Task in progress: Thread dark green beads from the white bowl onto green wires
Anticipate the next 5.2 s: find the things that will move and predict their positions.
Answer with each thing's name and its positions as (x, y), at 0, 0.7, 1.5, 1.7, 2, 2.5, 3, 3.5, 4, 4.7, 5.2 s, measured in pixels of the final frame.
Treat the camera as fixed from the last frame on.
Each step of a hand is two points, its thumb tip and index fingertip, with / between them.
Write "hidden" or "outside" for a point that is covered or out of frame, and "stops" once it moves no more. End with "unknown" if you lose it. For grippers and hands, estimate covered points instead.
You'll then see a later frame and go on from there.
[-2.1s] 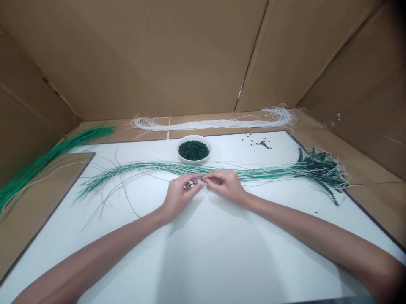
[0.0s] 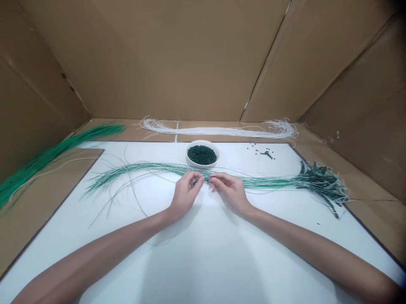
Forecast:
single thin green wire: (141, 208) (141, 200) (141, 200) (140, 199) (140, 199) (136, 205) stops

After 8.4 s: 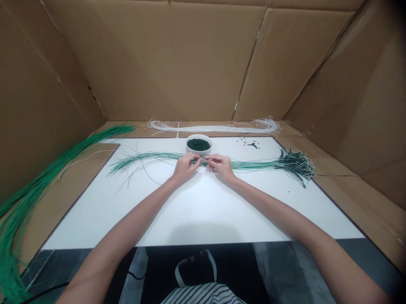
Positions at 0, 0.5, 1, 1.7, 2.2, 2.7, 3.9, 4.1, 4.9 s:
right hand: (206, 161)/(204, 158) (205, 160)/(204, 158) (205, 162)/(203, 160) (205, 161)/(204, 160) (205, 160)/(203, 157) (206, 159)/(204, 156) (203, 146)/(199, 145) (205, 148)/(198, 146) (204, 146)/(201, 148)

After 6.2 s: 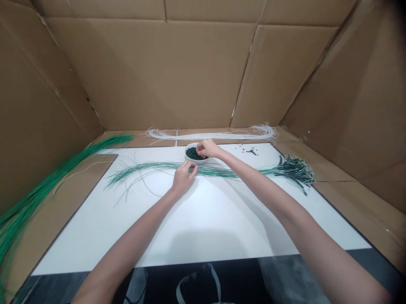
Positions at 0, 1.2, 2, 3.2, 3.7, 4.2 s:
left hand: (197, 167)/(197, 169) (202, 171)/(203, 170) stops
right hand: (200, 153)/(197, 155) (209, 170)/(206, 168) (209, 170)/(206, 168) (209, 172)/(208, 170) stops

